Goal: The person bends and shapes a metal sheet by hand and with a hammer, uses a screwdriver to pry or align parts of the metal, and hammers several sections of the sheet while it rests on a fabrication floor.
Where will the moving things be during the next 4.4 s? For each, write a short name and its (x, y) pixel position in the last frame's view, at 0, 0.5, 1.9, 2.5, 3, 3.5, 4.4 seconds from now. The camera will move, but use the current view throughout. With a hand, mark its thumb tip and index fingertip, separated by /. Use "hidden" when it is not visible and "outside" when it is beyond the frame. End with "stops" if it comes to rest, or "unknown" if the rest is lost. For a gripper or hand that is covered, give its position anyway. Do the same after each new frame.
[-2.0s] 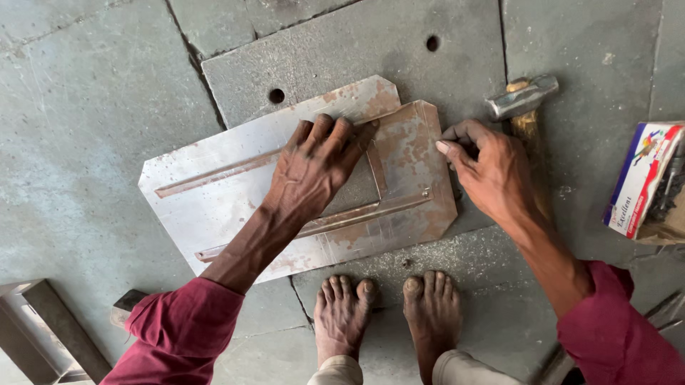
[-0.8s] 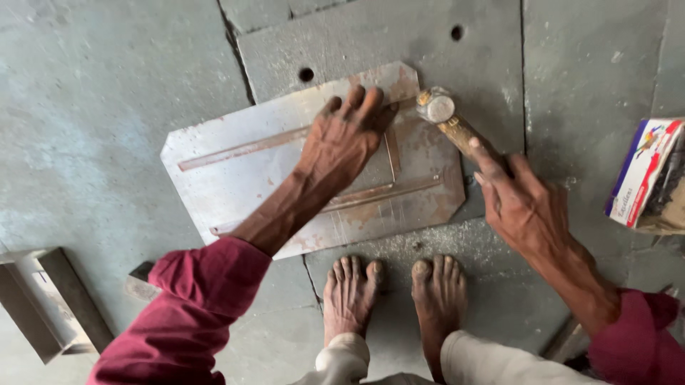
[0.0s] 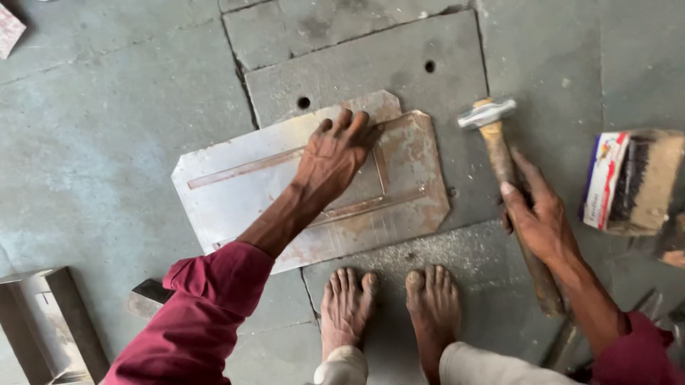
large hammer with yellowish wooden handle: (499, 155) (521, 177) (523, 188) (494, 190) (465, 192) (504, 226) (526, 229)
left hand: (359, 144)/(376, 123) (348, 149)/(352, 126) (341, 153)/(356, 122) (347, 157)/(363, 129) (342, 158)/(354, 141) (419, 66)/(424, 52) (331, 99)/(332, 92)
right hand: (504, 194)/(513, 157) (419, 257)/(416, 251) (505, 255)/(543, 224) (421, 277)/(431, 263) (482, 249)/(488, 256) (506, 276)/(489, 289) (640, 305)/(649, 293)

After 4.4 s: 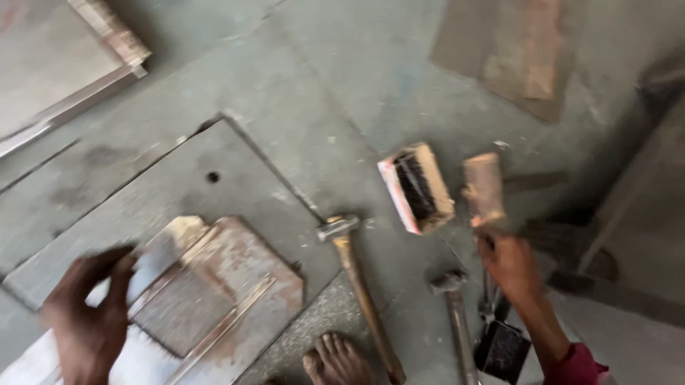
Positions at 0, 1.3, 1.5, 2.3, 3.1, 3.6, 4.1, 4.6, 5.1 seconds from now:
thin flat metal rod: hidden (257, 175) (248, 174) hidden (295, 164) (306, 163) (271, 178) (267, 128) (276, 186)
left hand: (125, 259)/(124, 251) (204, 220)/(201, 210) (195, 218)/(197, 210) (192, 213)/(192, 208) stops
right hand: (480, 241)/(480, 228) (279, 177)/(262, 167) (273, 172)/(285, 180) (282, 168)/(266, 164) (300, 169)/(292, 161) (307, 151)/(308, 137) (265, 178)/(262, 177) (256, 116)/(267, 133) (256, 188)/(258, 183)

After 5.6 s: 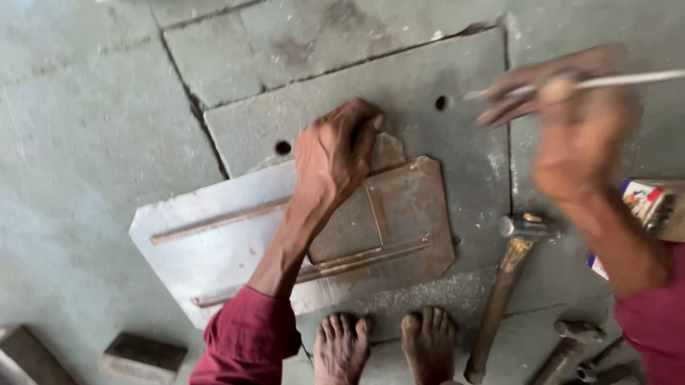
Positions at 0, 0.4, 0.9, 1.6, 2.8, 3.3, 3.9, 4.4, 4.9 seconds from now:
thin flat metal rod: (578, 84) (513, 59) (496, 100) (627, 77) hidden (490, 69) (464, 85) (478, 91) (542, 98)
left hand: (374, 121)/(372, 119) (377, 130)/(374, 126) (381, 130)/(377, 126) (400, 131)/(396, 124) outside outside outside outside outside
right hand: (550, 82)/(522, 90) (499, 51)/(488, 64) (485, 89)/(472, 102) (624, 61)/(577, 71) (467, 86)/(461, 101) (488, 58)/(477, 64) (431, 63)/(449, 98) (458, 52)/(463, 105) (587, 46)/(504, 93)

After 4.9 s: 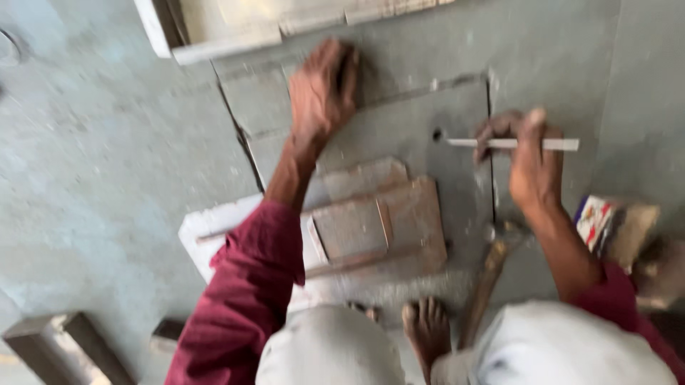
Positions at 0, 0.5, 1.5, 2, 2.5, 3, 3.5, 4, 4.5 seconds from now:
thin flat metal rod: (513, 143) (506, 139) (494, 133) (483, 160) (482, 172) (490, 167) (478, 154) (489, 145) (486, 147)
left hand: (350, 56)/(346, 55) (351, 45)/(346, 47) (351, 52)/(345, 51) (356, 52)/(353, 50) (360, 43)/(355, 43) (356, 46)/(352, 43) (351, 43)/(348, 42) (349, 35)/(345, 33) (349, 42)/(343, 44)
right hand: (542, 111)/(486, 136) (443, 149)/(446, 142) (473, 117)/(459, 144) (471, 137)/(452, 146) (460, 157)/(451, 151) (476, 150)/(456, 149) (461, 140)/(452, 139) (477, 130)/(455, 138) (472, 135)/(458, 146)

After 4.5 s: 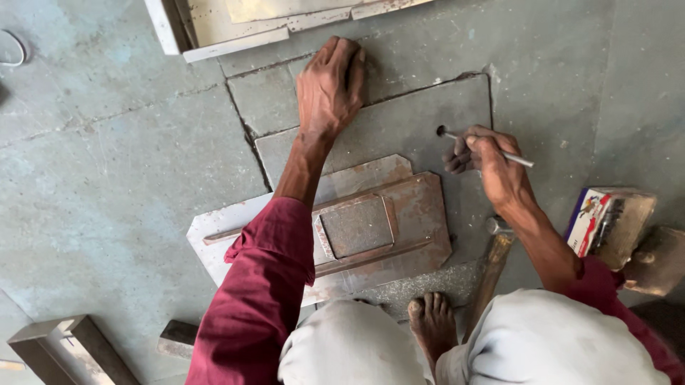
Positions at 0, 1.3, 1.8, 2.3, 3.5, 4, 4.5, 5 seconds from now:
thin flat metal rod: (489, 150) (552, 283) stops
green-handled screwdriver: hidden outside outside outside hidden (678, 205) (569, 120) (526, 111)
hollow metal punch: hidden hidden hidden hidden hidden (431, 91) (446, 67) (457, 85)
right hand: (475, 139)/(461, 151) (556, 358)/(563, 347) outside outside (433, 320)/(438, 309) (593, 181)/(576, 178) (511, 131)/(514, 121) (483, 130)/(482, 114)

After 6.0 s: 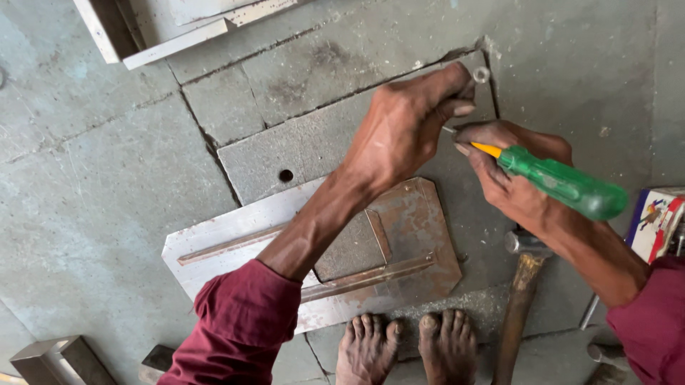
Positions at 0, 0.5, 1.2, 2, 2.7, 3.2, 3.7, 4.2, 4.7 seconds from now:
green-handled screwdriver: (516, 160) (527, 155) (514, 171) (606, 196) (519, 160) (514, 150) (527, 142) (508, 163) (502, 156)
hollow metal punch: (476, 79) (486, 106) (471, 107) (475, 34) (469, 100) (469, 94) (449, 73) (482, 96) (491, 99)
left hand: (466, 108)/(464, 96) (462, 122)/(470, 106) (456, 123)/(464, 107) (482, 69)/(476, 68) (451, 114)/(455, 102) (450, 111)/(458, 95) (451, 96)/(446, 86) (458, 116)/(470, 99) (470, 114)/(468, 100)
right hand: (463, 150)/(470, 137) (472, 152)/(471, 134) (463, 157)/(466, 142) (527, 166)/(534, 161) (466, 151)/(470, 135) (470, 147)/(474, 133) (475, 140)/(481, 129) (467, 152)/(468, 135) (469, 153)/(471, 136)

